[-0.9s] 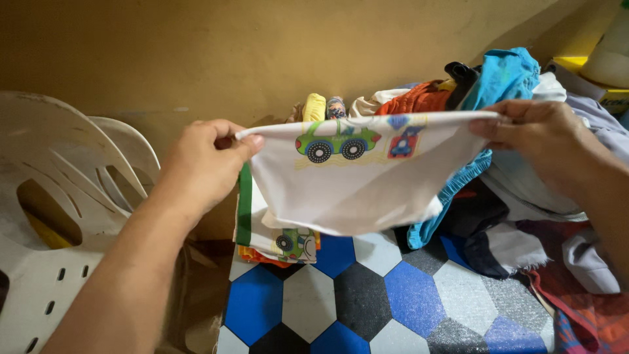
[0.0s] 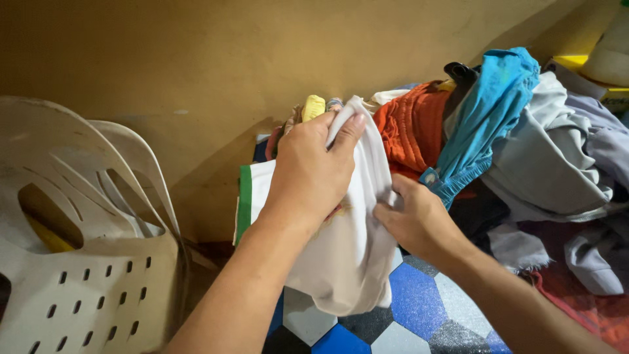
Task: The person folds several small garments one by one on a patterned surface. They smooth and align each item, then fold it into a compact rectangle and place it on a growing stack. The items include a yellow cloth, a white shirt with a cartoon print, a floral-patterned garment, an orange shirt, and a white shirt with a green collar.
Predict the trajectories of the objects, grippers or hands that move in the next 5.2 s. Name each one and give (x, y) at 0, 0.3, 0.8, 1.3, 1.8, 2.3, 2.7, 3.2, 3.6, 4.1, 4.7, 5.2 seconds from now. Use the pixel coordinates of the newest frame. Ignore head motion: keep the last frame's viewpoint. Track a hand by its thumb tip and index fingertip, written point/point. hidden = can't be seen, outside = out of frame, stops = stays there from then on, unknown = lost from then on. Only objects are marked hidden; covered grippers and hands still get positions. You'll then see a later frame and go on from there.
white shirt with cartoon car print: (352, 226) (353, 211) (352, 202) (344, 201) (426, 205) (380, 215) (380, 282) (375, 280) (376, 279) (376, 280) (383, 283) (388, 282)
left hand: (362, 111)/(351, 121) (342, 109)/(333, 132) (310, 109)/(303, 146) (323, 99)/(310, 139) (349, 218)/(339, 206) (270, 175)/(276, 176) (301, 220)/(288, 205) (320, 336)/(317, 321) (306, 268)/(299, 257) (286, 333)/(283, 335) (344, 295)/(330, 259) (362, 292)/(355, 256)
right hand: (379, 207)/(379, 190) (406, 192)/(405, 183) (442, 163)/(425, 164) (424, 157)/(431, 143) (463, 88)/(458, 81) (493, 167)/(487, 167) (409, 235)/(408, 208) (355, 283)/(355, 248) (354, 281)/(355, 247) (368, 283)/(363, 248) (404, 280)/(405, 246) (367, 288)/(368, 256)

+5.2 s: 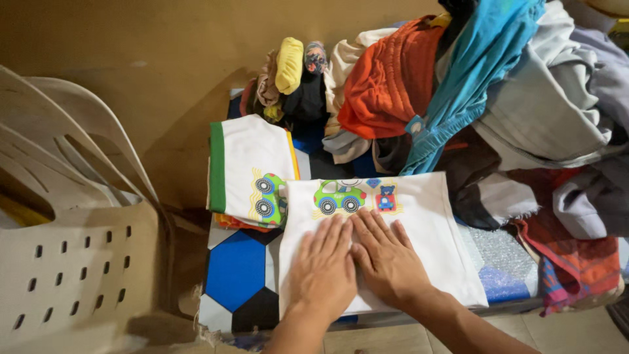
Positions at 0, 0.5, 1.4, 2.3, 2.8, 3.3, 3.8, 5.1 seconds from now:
white shirt with cartoon car print: (378, 243) (378, 249) (392, 240) (397, 198) (415, 228) (389, 210) (382, 180) (363, 178)
left hand: (352, 254)/(344, 219) (318, 271)/(307, 230) (345, 203)/(344, 193) (374, 164)/(379, 144) (376, 203)/(376, 180) (367, 176)/(361, 161) (350, 124)/(337, 117) (357, 81)/(355, 127)
right hand: (357, 250)/(357, 218) (430, 228)/(428, 201) (427, 186)/(436, 187) (431, 143)/(373, 115) (447, 164)/(393, 162) (457, 153)/(414, 152) (446, 114)/(421, 102) (398, 183)/(382, 183)

